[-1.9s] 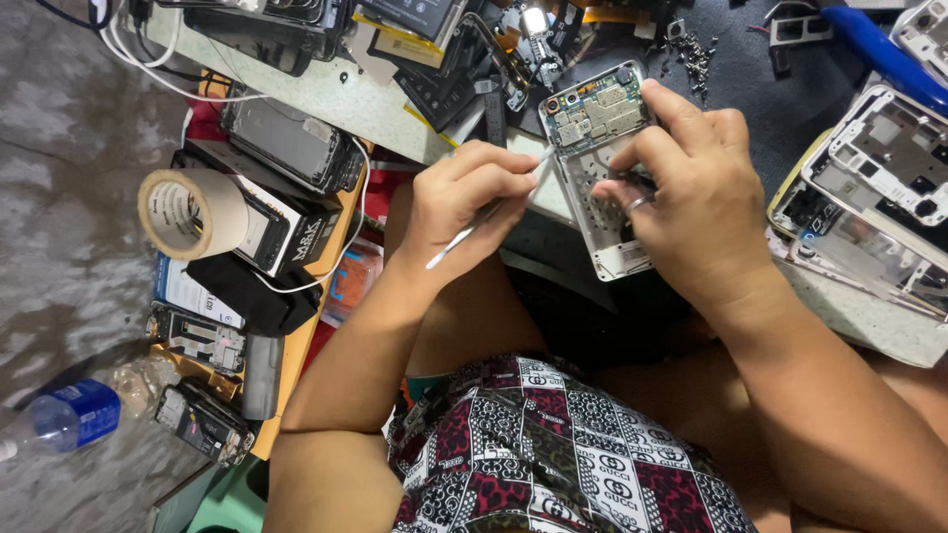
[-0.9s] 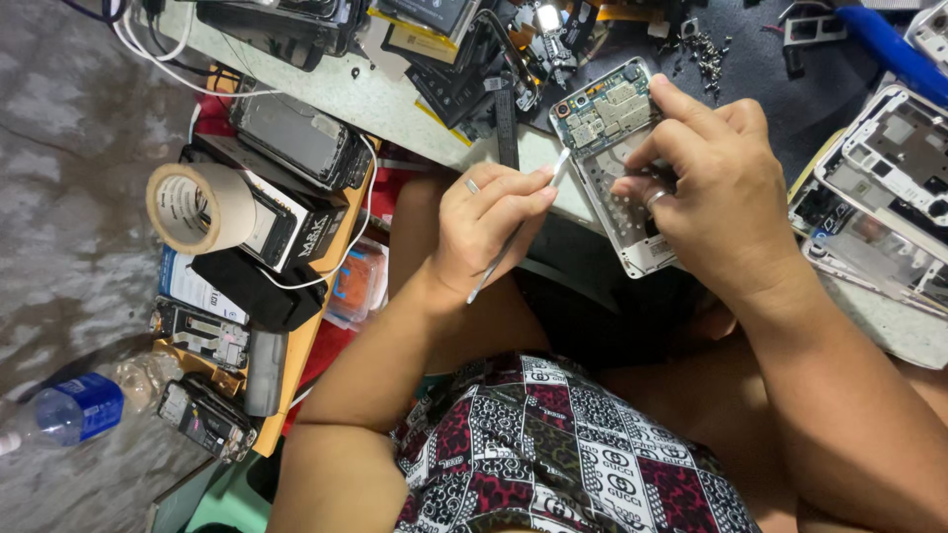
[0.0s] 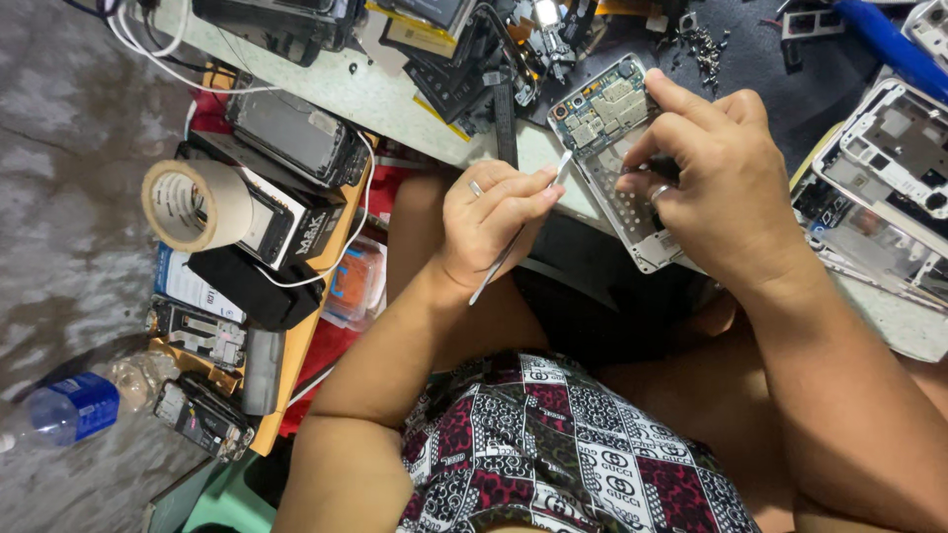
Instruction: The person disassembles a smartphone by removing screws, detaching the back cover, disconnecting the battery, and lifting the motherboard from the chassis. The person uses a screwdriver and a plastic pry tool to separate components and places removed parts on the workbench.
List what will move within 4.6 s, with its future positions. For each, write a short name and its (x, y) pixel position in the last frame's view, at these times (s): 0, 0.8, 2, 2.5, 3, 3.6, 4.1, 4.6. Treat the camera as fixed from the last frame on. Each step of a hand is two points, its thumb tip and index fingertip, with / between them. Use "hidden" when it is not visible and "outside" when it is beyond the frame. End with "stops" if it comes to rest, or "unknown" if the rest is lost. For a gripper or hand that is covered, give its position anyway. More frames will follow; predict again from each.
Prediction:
white smartphone chassis with screen: (630, 163) (633, 164) (624, 149) (621, 142) (624, 140) (630, 145) (643, 154) (649, 157)
green phone motherboard: (604, 108) (605, 109) (603, 119) (605, 117) (613, 112) (615, 119) (618, 119) (624, 125)
silver metal tweezers: (520, 230) (527, 241) (517, 240) (514, 257) (550, 242) (541, 218) (531, 226) (529, 225)
left hand: (556, 190)/(551, 193) (560, 202)/(568, 193) (571, 193)/(560, 191) (562, 212)/(555, 207) (571, 171)/(585, 125) (567, 139)/(576, 118) (561, 134)/(576, 112) (568, 139)/(564, 125)
right hand: (625, 185)/(639, 156) (627, 187)/(641, 151) (582, 193)/(625, 134) (593, 170)/(634, 135) (594, 168)/(637, 135) (600, 180)/(639, 131) (590, 199)/(672, 119) (596, 205)/(683, 114)

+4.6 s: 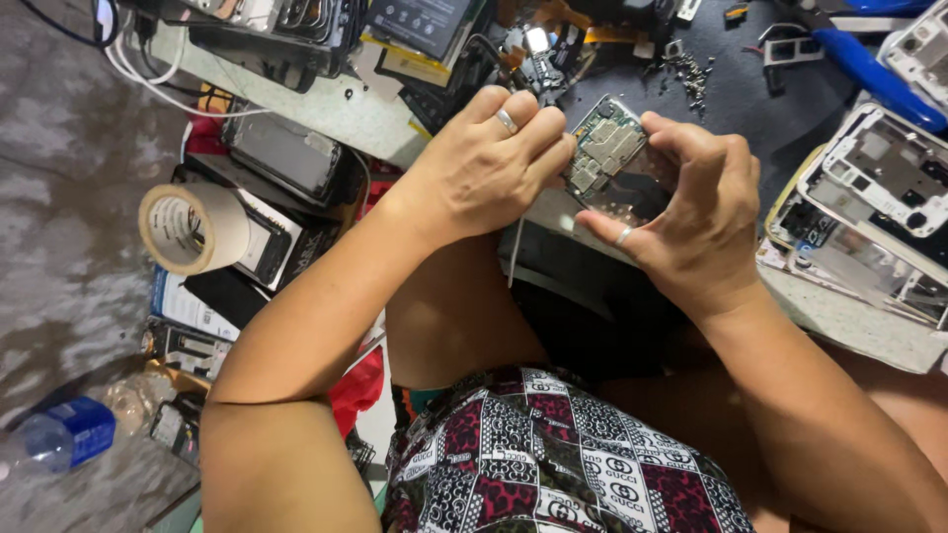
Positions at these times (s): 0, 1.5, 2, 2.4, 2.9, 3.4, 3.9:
green phone motherboard: (604, 148) (598, 143) (598, 146) (602, 140) (605, 137) (599, 145) (573, 180)
silver metal tweezers: (517, 244) (512, 268) (513, 277) (526, 278) (533, 285) (527, 284) (506, 314)
left hand: (552, 162)/(547, 148) (547, 196)/(537, 175) (549, 206)/(541, 185) (565, 203)/(588, 164) (567, 215)/(580, 180) (562, 209)/(578, 174) (529, 244)/(530, 221)

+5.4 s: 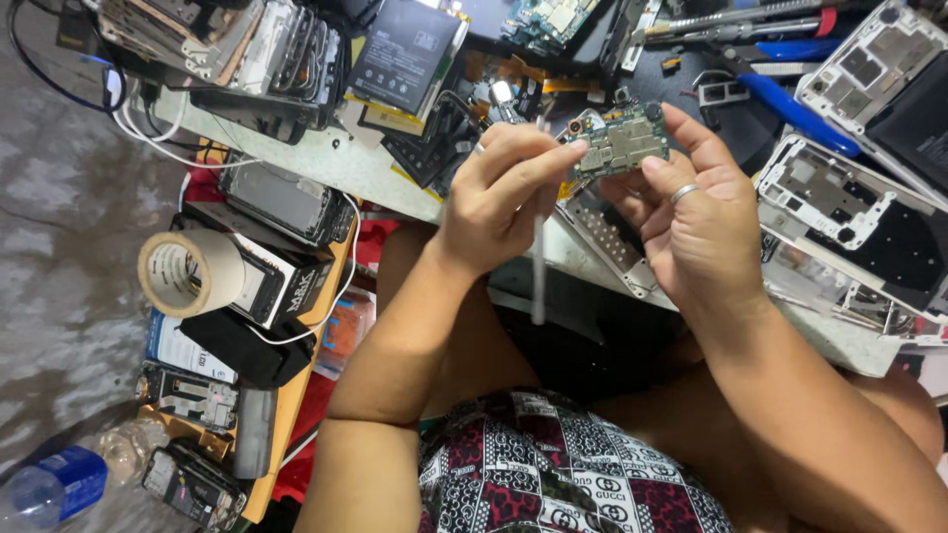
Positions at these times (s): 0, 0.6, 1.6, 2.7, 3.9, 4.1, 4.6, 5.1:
green phone motherboard: (618, 142) (684, 102) (631, 141) (627, 190) (622, 203) (618, 199) (616, 182) (608, 166)
silver metal tweezers: (539, 259) (507, 179) (580, 148) hidden hidden hidden (557, 152) (555, 154)
left hand: (552, 175)/(578, 142) (560, 177)/(513, 173) (575, 137)/(585, 118) (600, 161)/(612, 133) (593, 186)/(607, 171) (589, 154)/(593, 132) unknown
right hand: (654, 158)/(657, 109) (704, 155)/(714, 149) (643, 174)/(669, 121) (616, 189)/(631, 135) (616, 194)/(615, 158) (603, 205)/(606, 166) (629, 165)/(623, 133) (642, 161)/(637, 118)

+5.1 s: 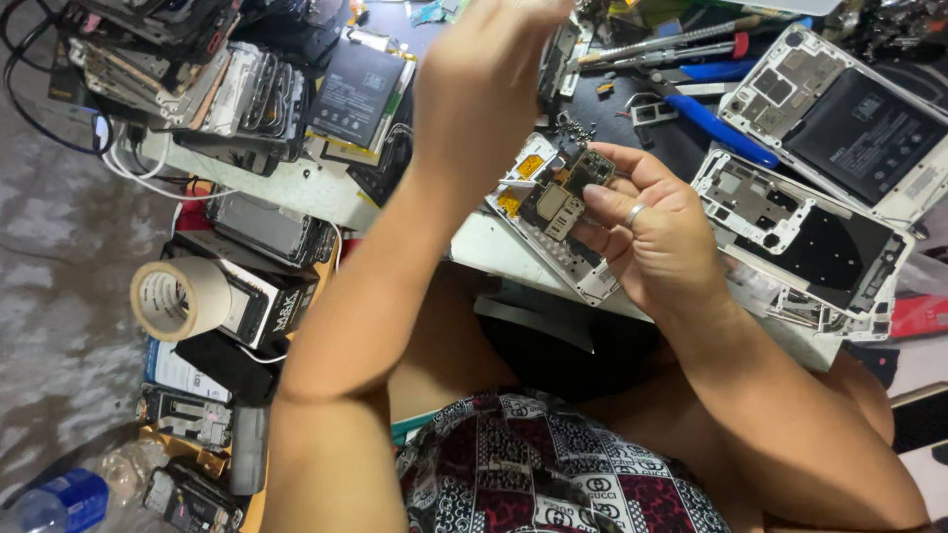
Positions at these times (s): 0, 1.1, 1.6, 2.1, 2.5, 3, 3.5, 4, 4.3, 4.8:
white smartphone chassis with screen: (560, 234) (560, 234) (560, 234) (560, 234) (533, 204) (533, 195) (580, 166) (577, 168) stops
green phone motherboard: (567, 192) (514, 37) (507, 41) hidden hidden hidden hidden hidden hidden hidden
silver metal tweezers: (518, 184) (525, 183) (555, 187) (567, 164) (426, 262) (406, 296) (428, 292) (455, 286) (453, 288) (433, 294)
left hand: (541, 65)/(550, 45) (487, 25)/(477, 18) (506, 53)/(497, 54) (512, 179)/(517, 166) (459, 221)/(436, 212) (447, 223)/(454, 213) (434, 226)/(418, 221) (449, 230)/(431, 226) (443, 235)/(433, 218) (428, 231)/(410, 228)
right hand: (597, 188)/(592, 148) (598, 176)/(607, 140) (650, 161)/(666, 148) (710, 158)/(733, 139) (539, 262)/(554, 191) (552, 238)/(566, 177) (673, 161)/(577, 150) (666, 161)/(578, 152) (671, 161)/(580, 148) (661, 163)/(577, 151)

